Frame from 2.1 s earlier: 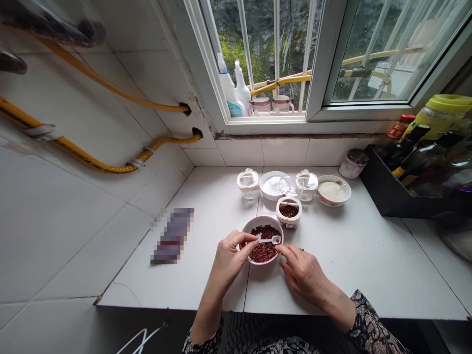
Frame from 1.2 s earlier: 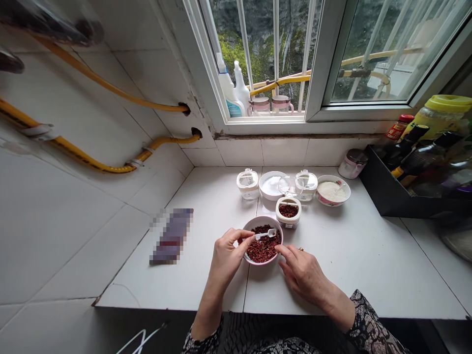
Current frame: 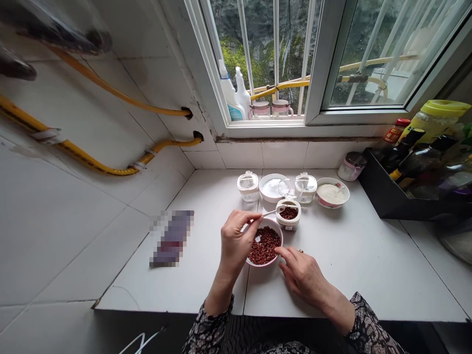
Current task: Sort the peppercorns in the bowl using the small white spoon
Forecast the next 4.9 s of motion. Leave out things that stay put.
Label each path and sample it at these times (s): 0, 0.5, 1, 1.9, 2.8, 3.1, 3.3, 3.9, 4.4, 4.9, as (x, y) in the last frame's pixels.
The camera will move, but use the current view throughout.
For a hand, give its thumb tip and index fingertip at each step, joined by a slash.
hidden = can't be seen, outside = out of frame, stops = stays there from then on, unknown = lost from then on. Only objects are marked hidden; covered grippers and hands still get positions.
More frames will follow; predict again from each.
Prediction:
small white plastic spoon: (270, 213) (252, 226) (261, 236) (272, 213) (263, 235) (263, 237) (263, 238) (265, 238) (259, 236) (260, 238)
left hand: (259, 216)/(263, 218) (242, 230)/(245, 232) (251, 238)/(254, 240) (262, 218)/(265, 219) (253, 236)/(257, 238) (253, 238)/(256, 240) (254, 238)/(257, 240) (255, 238)/(258, 240) (248, 237)/(250, 238) (249, 239)/(252, 241)

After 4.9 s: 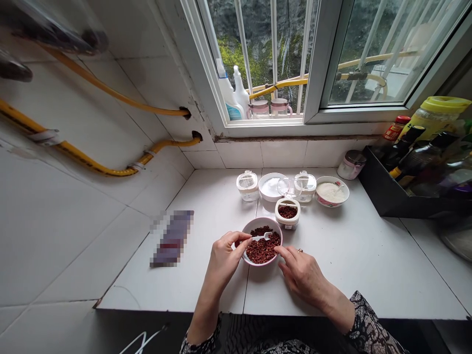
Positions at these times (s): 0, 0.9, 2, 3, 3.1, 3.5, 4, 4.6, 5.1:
small white plastic spoon: (260, 237) (269, 212) (260, 234) (276, 216) (270, 214) (255, 231) (263, 235) (257, 227) (276, 214)
left hand: (249, 238)/(252, 240) (259, 215)/(262, 217) (249, 236)/(252, 238) (268, 220)/(275, 221) (260, 221)/(266, 223) (247, 235)/(250, 237) (253, 238)/(254, 239) (247, 229)/(247, 231) (268, 218)/(274, 220)

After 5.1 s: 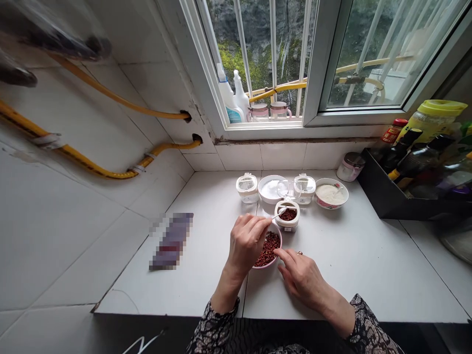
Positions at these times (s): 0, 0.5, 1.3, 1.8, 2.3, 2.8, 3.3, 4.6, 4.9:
small white plastic spoon: (275, 216) (256, 236) (263, 239) (265, 240) (259, 235) (275, 215) (255, 234) (264, 240) (259, 236)
left hand: (267, 221)/(273, 222) (245, 237)/(249, 241) (253, 241)/(256, 243) (253, 240)/(256, 242) (247, 237)/(250, 239) (266, 220)/(273, 222) (245, 235)/(249, 239) (253, 241)/(256, 243) (247, 238)/(250, 239)

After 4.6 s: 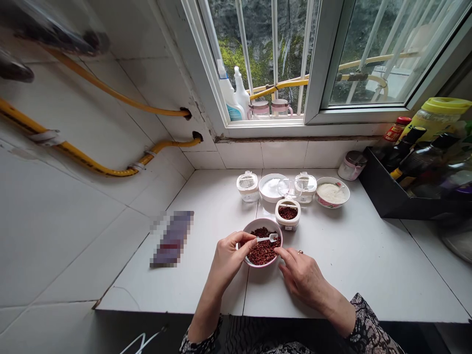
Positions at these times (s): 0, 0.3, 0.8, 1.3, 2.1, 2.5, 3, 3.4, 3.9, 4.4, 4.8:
small white plastic spoon: (265, 239) (259, 235) (273, 212) (254, 231) (261, 237) (263, 240) (260, 238) (258, 233) (276, 216) (258, 237) (259, 237)
left hand: (254, 239)/(256, 242) (248, 236)/(251, 238) (263, 216)/(268, 218) (244, 233)/(248, 236) (250, 238)/(254, 240) (252, 241)/(256, 244) (249, 239)/(253, 241) (247, 235)/(249, 237) (265, 221)/(272, 223) (247, 238)/(250, 243) (248, 240)/(251, 242)

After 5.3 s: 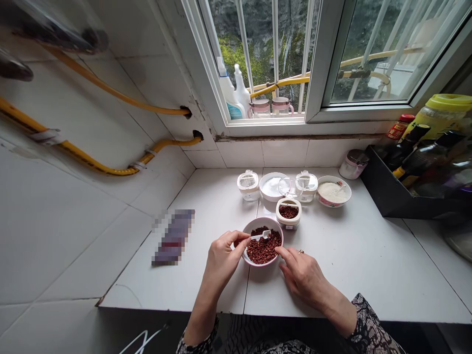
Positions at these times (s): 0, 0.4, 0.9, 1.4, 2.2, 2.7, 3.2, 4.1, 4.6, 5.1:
small white plastic spoon: (258, 236) (257, 227) (279, 212) (257, 232) (260, 235) (272, 214) (261, 219) (261, 239) (258, 236) (257, 237)
left hand: (248, 238)/(251, 240) (247, 229)/(249, 232) (270, 216)/(276, 218) (246, 234)/(249, 237) (249, 238)/(252, 239) (260, 219)/(264, 219) (251, 225)/(256, 225) (251, 240)/(256, 242) (247, 239)/(248, 241) (246, 238)/(250, 240)

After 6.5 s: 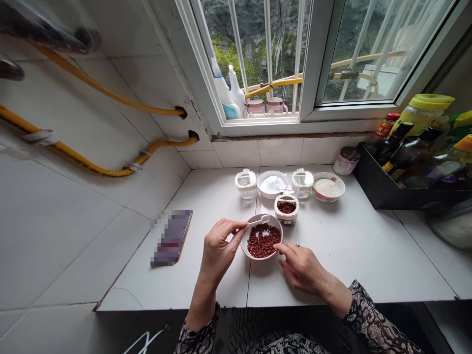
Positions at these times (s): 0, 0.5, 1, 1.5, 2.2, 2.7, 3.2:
small white plastic spoon: (257, 222) (262, 233) (265, 233) (264, 234) (261, 235) (260, 233) (260, 217)
left hand: (246, 225)/(248, 227) (254, 234)/(257, 235) (255, 234)/(258, 234) (255, 234)/(259, 235) (252, 236)/(255, 236) (252, 235)/(255, 235) (251, 221)/(252, 222)

